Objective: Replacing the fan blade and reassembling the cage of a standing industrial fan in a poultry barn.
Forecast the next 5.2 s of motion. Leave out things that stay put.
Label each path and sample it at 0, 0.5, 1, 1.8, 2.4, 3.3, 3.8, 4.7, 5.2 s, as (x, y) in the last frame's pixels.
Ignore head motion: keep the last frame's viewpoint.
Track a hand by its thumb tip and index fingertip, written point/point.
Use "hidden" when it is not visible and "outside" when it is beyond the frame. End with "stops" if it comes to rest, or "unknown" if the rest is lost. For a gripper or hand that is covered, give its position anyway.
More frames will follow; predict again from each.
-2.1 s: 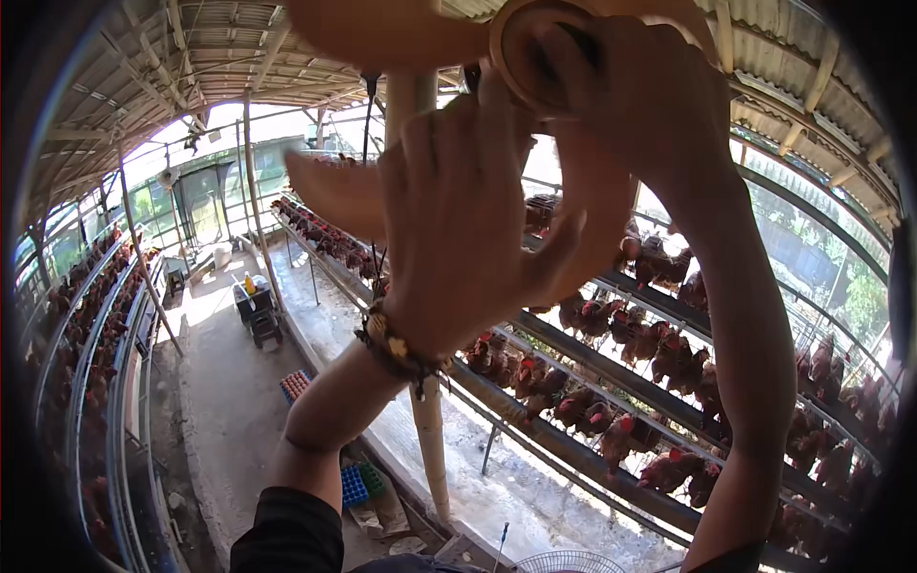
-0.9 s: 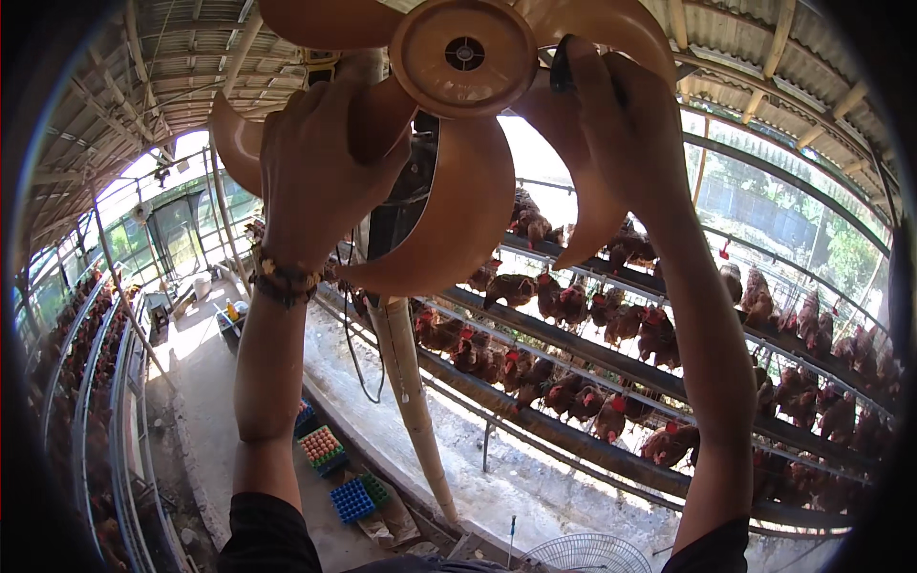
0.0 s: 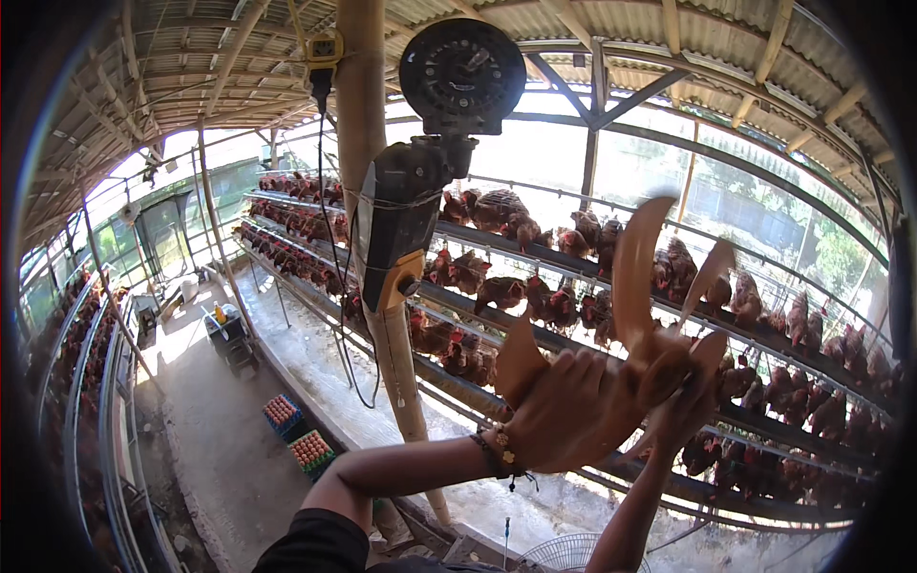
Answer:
orange six-blade fan propeller: (661, 372) (558, 488) (522, 514) (532, 525) (511, 510) (496, 501) (499, 495) outside outside
small black blade cap: (605, 490) (595, 524) outside (537, 527) (504, 511) (487, 502) (491, 495) outside outside
front wire guard with solid center disc: (573, 556) (573, 556) (573, 556) (573, 556) (573, 556) (607, 564) (656, 531) outside outside
left hand: (598, 402)/(604, 369) (516, 501)/(516, 483) (482, 532)/(482, 508) (492, 544)/(496, 520) (476, 533)/(475, 512) (460, 526)/(460, 506) (465, 520)/(464, 499) (527, 572)/(545, 561) outside
right hand: (705, 375)/(690, 374) (602, 518)/(593, 527) (560, 563)/(564, 567) (534, 523)/(550, 520) outside outside outside unknown

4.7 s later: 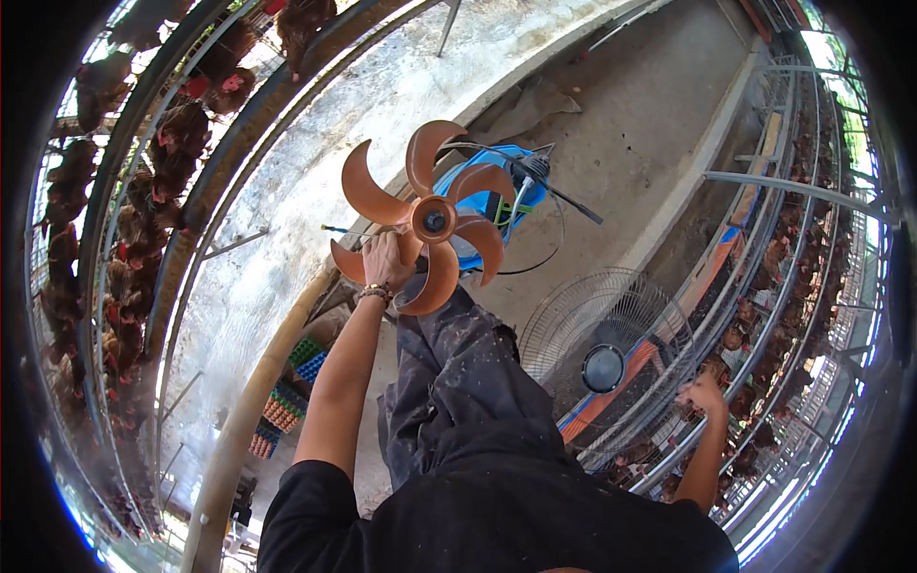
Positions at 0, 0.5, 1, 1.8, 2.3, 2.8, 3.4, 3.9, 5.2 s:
orange six-blade fan propeller: (433, 219) (465, 225) (456, 225) (465, 223) stops
small black blade cap: (433, 221) (465, 227) (456, 225) (458, 225) (460, 225) (460, 225) hidden hidden hidden
front wire guard with solid center disc: (603, 368) (593, 363) (695, 348) (374, 298) (340, 324) (267, 275) (470, 217) (480, 221) (478, 223)
rear wire guard with perforated center ring: (603, 368) (592, 363) (694, 348) (401, 256) (381, 290) (570, 140) (748, 181) (706, 189) (625, 94)
black guard lock nut: hidden hidden hidden hidden (559, 232) (703, 216) (759, 315) (744, 320) (725, 248)
left hand: (409, 263)/(398, 235) (437, 264)/(429, 232) (448, 275)/(424, 224) (265, 315)/(266, 296) (239, 372)/(244, 348) (182, 385)/(184, 362) (366, 227)/(375, 225) (379, 224)/(388, 228) (390, 235)/(391, 224)
right hand: (687, 397)/(683, 390) (660, 425)/(669, 420) (787, 390)/(795, 378) (619, 156)/(616, 150) (561, 183)/(534, 216) (714, 183)/(699, 194) (780, 304)/(769, 286) (763, 307)/(749, 291) (748, 228)/(725, 215)

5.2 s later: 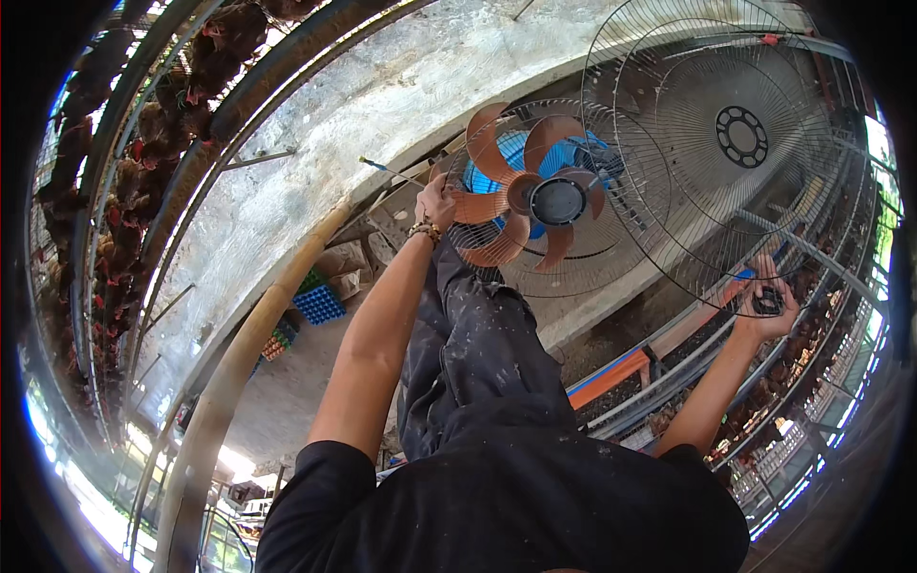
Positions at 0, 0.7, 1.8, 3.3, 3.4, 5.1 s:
front wire guard with solid center disc: (556, 201) (559, 199) (560, 198) (645, 569) stops
rear wire guard with perforated center ring: (741, 136) (715, 132) (703, 127) hidden hidden hidden
black guard lock nut: (767, 299) (756, 294) (750, 282) (458, 55) (440, 35) hidden
left hand: (447, 184)/(450, 173) (450, 188)/(455, 175) (458, 202)/(445, 176) (184, 564)/(135, 523) (185, 571)/(136, 532) unknown
right hand: (791, 291)/(776, 271) (779, 286)/(762, 268) (773, 273)/(757, 257) outside outside unknown

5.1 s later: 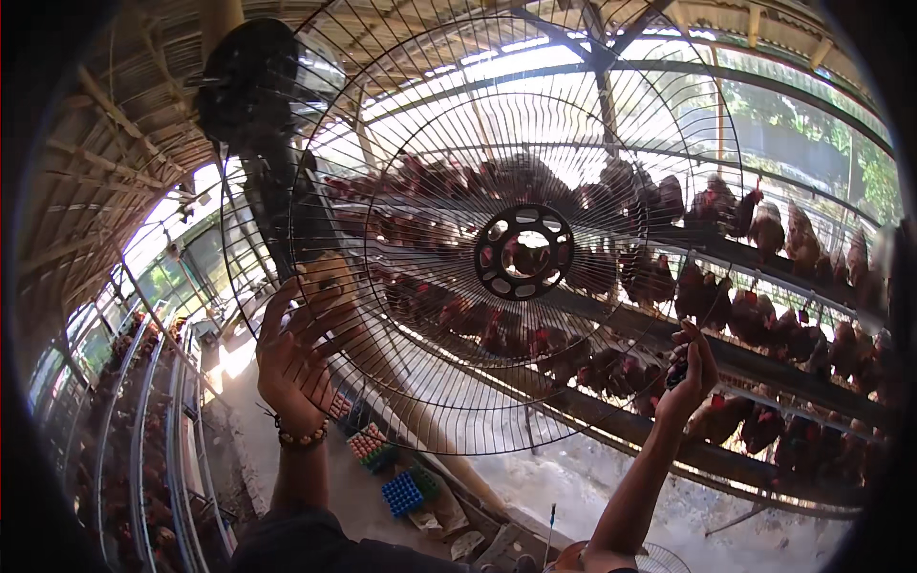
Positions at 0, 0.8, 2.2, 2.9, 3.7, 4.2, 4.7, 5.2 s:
rear wire guard with perforated center ring: (523, 252) (467, 187) (256, 81) (257, 81) (261, 81) (272, 77) (275, 77) (257, 59)
black guard lock nut: (676, 372) (693, 316) (612, 91) (633, 63) (635, 65) (636, 80) (633, 91) (625, 154)
left hand: (270, 331)/(289, 278) (182, 350)/(218, 277) (150, 264)/(179, 219) (163, 259)/(196, 218) (168, 253)/(201, 212) (165, 255)/(196, 211) (164, 253)/(198, 208) (122, 210)/(162, 166)
right hand: (693, 342)/(691, 322) (720, 283)/(728, 251) (617, 22)/outside outside outside (625, 26)/outside (626, 38)/outside (626, 95)/(627, 52)

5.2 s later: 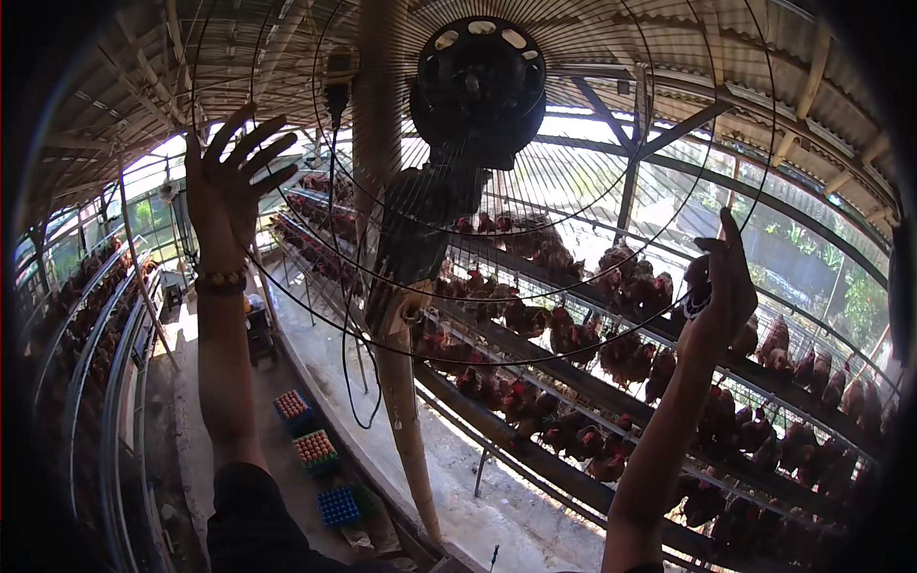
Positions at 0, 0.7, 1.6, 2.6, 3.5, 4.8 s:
rear wire guard with perforated center ring: (481, 77) (477, 99) stops
left hand: (191, 135)/(255, 108) outside outside outside outside outside
right hand: (716, 250)/(723, 215) (491, 378)/(511, 343) (475, 384)/(492, 342) (468, 389)/(479, 348) (517, 374)/(515, 360) (424, 378)/(425, 365)

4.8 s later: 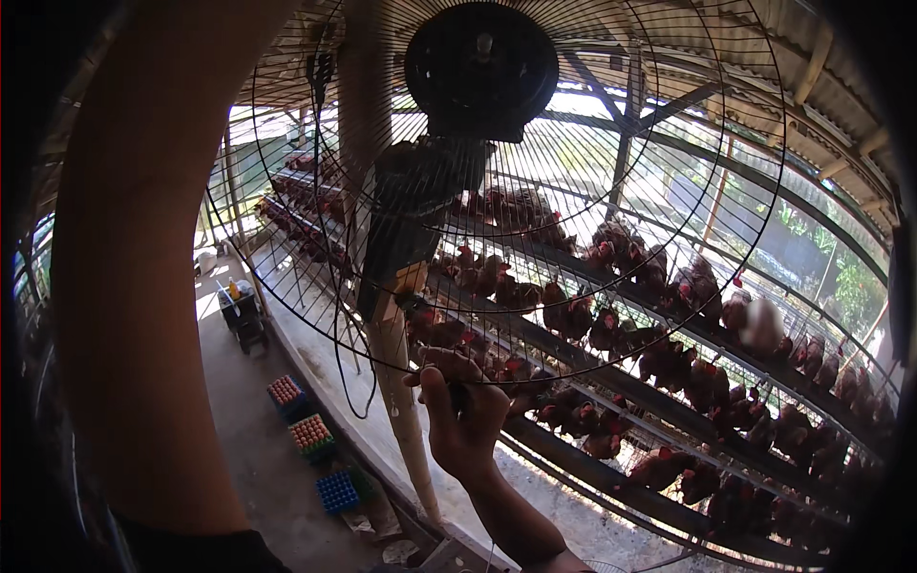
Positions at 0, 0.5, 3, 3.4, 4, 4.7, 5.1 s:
right hand: (425, 371)/(425, 356) (424, 368)/(421, 356) (408, 348)/(396, 345) (415, 350)/(400, 345) (412, 352)/(398, 350) (407, 355)/(394, 353) (402, 351)/(390, 351)

